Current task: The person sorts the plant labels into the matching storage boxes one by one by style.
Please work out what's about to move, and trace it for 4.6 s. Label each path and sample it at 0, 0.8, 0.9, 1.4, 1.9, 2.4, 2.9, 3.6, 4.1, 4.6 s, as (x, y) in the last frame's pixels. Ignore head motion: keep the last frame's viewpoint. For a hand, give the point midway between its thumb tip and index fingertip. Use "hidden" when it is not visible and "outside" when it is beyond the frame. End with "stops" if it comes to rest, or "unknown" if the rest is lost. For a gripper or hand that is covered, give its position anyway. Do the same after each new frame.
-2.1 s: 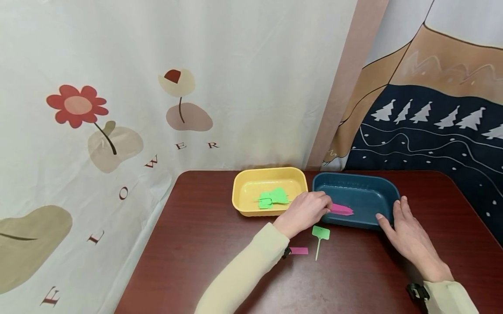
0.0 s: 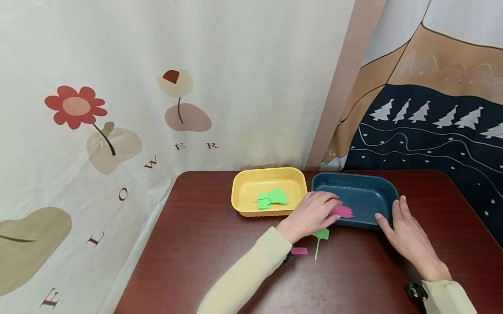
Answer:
left hand: (335, 212) (314, 231) (312, 234) (300, 247) (292, 253) (288, 254) (286, 254) (284, 254) (285, 255) (292, 249)

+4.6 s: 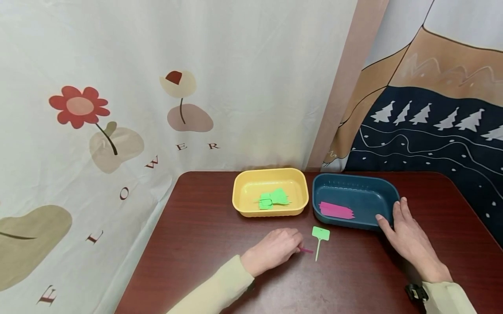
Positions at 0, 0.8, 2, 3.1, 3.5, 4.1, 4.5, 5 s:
pink straight plant label: (304, 250) (327, 232) (343, 210) hidden hidden hidden hidden hidden
left hand: (293, 249) (315, 229) (334, 209) (339, 204) (344, 214) (326, 246) (315, 250) (308, 250)

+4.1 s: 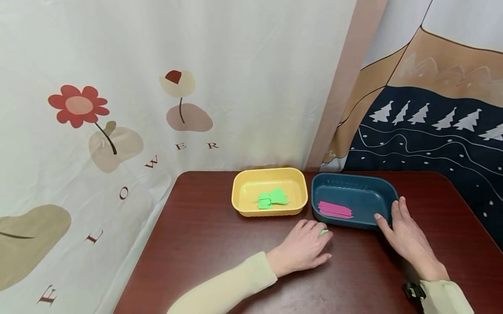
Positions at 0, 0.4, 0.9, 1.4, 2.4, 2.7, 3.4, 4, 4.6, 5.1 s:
green T-shaped plant label: (323, 233) (323, 233) (318, 235) (315, 233) (302, 249) (306, 248) (305, 248) (286, 246) (272, 228) (268, 195)
left hand: (325, 245) (314, 249) (307, 250) (293, 245) (291, 247) (301, 249) (303, 246) (288, 243) (273, 225) (269, 198)

